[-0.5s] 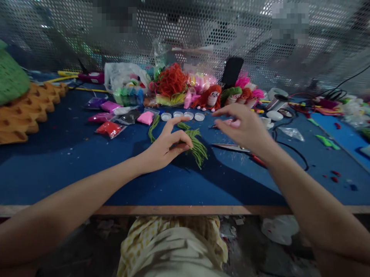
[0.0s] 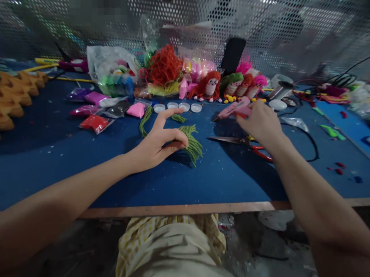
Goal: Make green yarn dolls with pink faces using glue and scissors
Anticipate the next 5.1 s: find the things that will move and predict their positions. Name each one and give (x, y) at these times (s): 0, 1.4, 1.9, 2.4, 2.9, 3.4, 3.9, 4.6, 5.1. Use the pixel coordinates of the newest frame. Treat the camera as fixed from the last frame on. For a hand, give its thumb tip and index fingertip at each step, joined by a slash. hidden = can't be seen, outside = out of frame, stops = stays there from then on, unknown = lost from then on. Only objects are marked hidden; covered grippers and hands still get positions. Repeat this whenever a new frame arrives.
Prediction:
green yarn doll with pink face: (188, 142) (190, 141) (190, 140) (189, 138) (188, 137) (192, 143) (188, 136) stops
pink hot glue gun: (238, 109) (243, 105) (243, 105) (247, 108) (235, 114) (221, 115) stops
left hand: (180, 141)/(184, 147) (184, 146)/(188, 151) (184, 146)/(188, 149) (184, 142)/(186, 145) (184, 137)/(185, 138) (190, 147)/(192, 148) (182, 138)/(188, 136) (187, 149)/(180, 113) (190, 152)/(182, 113)
right hand: (238, 116)/(245, 110) (230, 119)/(242, 92) (233, 117)/(241, 94) (234, 117)/(246, 92) (227, 116)/(227, 110) (201, 142)/(194, 148) (214, 135)/(215, 138) (203, 137)/(201, 140) (202, 138)/(197, 141)

